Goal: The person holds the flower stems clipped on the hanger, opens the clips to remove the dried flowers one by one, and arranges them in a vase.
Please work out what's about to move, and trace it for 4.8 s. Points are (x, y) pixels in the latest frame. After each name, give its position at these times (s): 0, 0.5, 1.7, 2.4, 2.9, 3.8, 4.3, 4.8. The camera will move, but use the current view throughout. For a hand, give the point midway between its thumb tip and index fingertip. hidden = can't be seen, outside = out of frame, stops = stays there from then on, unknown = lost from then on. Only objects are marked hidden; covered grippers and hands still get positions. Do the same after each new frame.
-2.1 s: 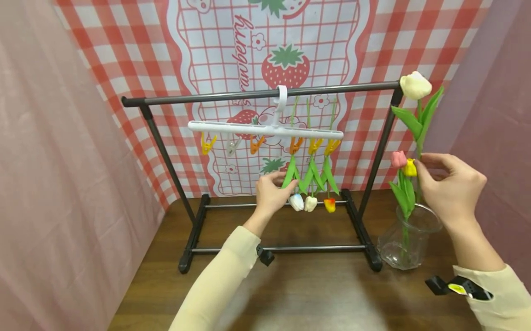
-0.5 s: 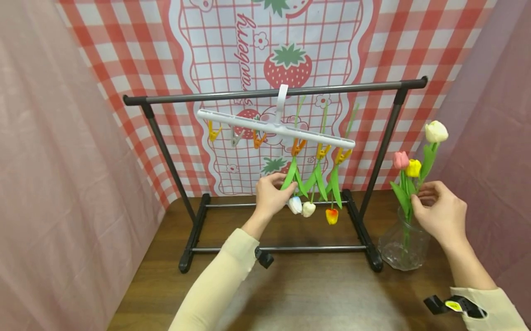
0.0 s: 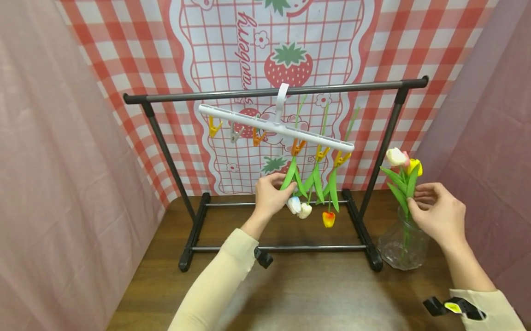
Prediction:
white and blue tulip: (295, 165) (294, 165) (295, 166) (296, 168) (296, 170) (267, 189) (251, 202) (249, 224)
left hand: (298, 180) (298, 180) (299, 181) (301, 184) (300, 187) (273, 205) (263, 220) (251, 238)
right hand: (416, 193) (425, 171) (312, 155) (302, 147) (303, 148) (304, 150) (309, 148) (311, 149)

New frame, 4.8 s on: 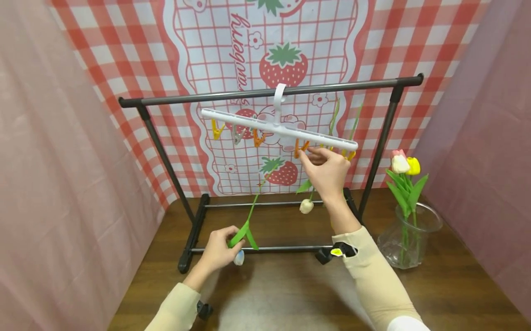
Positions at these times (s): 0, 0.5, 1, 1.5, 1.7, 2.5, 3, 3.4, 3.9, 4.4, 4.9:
white and blue tulip: (247, 225) (254, 223) (264, 223) (269, 220) (272, 219) (285, 206) (312, 175) (349, 151) (389, 142) (407, 145) (416, 155)
cream tulip: (310, 183) (310, 183) (310, 183) (310, 183) (310, 183) (310, 183) (310, 183) (310, 183) (310, 183) (310, 172) (305, 171)
left hand: (250, 239) (244, 232) (250, 223) (252, 220) (254, 220) (252, 204) (269, 200) (294, 193) (308, 186) (313, 189) (316, 194)
right hand: (307, 149) (295, 176) (286, 210) (287, 220) (289, 219) (307, 208) (334, 184) (363, 160) (398, 148) (415, 149) (426, 160)

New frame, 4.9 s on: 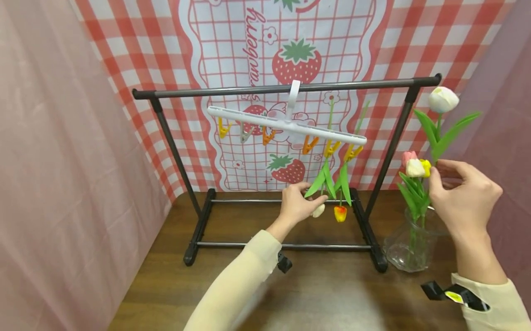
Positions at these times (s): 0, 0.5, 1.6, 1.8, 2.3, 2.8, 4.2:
white and blue tulip: (435, 156) (429, 179) (410, 210) stops
left hand: (325, 193) (323, 196) (317, 196) (317, 197) (322, 199) (326, 201) (332, 207)
right hand: (441, 163) (436, 188) (439, 206) (448, 195) (407, 175) (374, 168) (342, 148)

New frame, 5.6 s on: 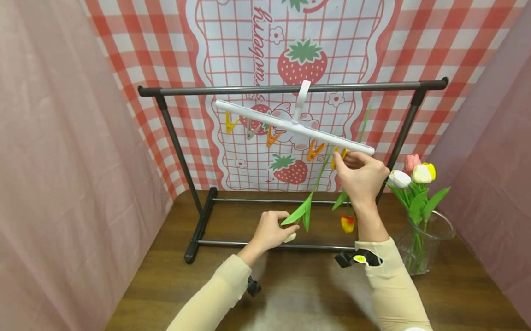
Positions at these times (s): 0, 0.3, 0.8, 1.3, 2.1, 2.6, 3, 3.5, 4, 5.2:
cream tulip: (309, 200) (301, 211) (289, 218) (278, 223) (276, 220) (266, 221) (282, 220) (299, 212) (367, 167) (473, 155)
left hand: (301, 225) (288, 232) (275, 236) (261, 235) (246, 222) (230, 220) (253, 221) (267, 206) (281, 201) (319, 211)
right hand: (345, 153) (345, 154) (348, 153) (332, 171) (298, 230) (295, 220) (293, 222) (310, 210) (376, 172) (472, 156)

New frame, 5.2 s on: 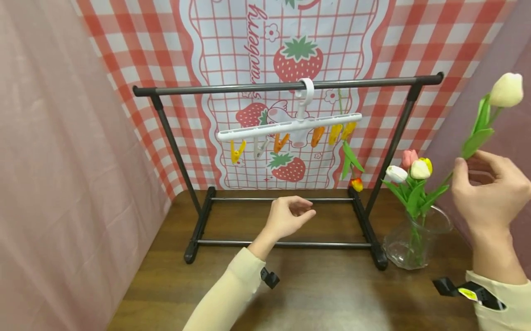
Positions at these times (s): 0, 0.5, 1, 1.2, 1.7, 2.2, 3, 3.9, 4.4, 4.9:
cream tulip: (469, 150) (499, 166) (496, 167) (495, 167) (476, 173) (457, 182) (454, 206) (450, 215) (432, 219) (432, 219)
orange and yellow tulip: (347, 150) (347, 150) (347, 150) (347, 150) (347, 150) (347, 150) (346, 157) (348, 162) (347, 170) (340, 176)
left hand: (317, 208) (319, 210) (324, 211) (324, 210) (335, 192) (348, 177) (358, 186) (351, 195) (341, 203) (336, 209)
right hand: (468, 151) (509, 152) unknown

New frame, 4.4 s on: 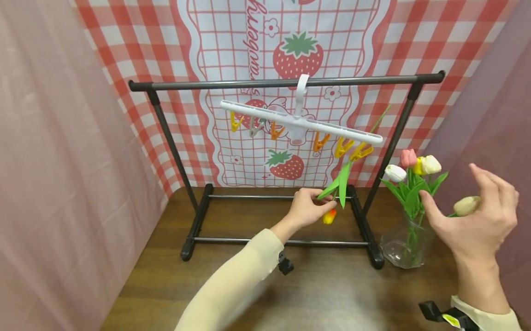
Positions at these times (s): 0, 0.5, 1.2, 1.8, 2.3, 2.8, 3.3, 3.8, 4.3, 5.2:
orange and yellow tulip: (346, 170) (343, 177) (345, 182) (348, 183) (339, 191) (308, 207) (284, 216) (287, 221) (294, 230) (299, 218)
left hand: (339, 202) (334, 208) (337, 215) (338, 218) (325, 220) (290, 231) (260, 233) (255, 229) (264, 227) (265, 211)
right hand: (449, 179) (392, 172) (366, 157) (364, 161) (366, 162) (363, 155) (367, 157) (362, 171) (301, 223) (309, 221)

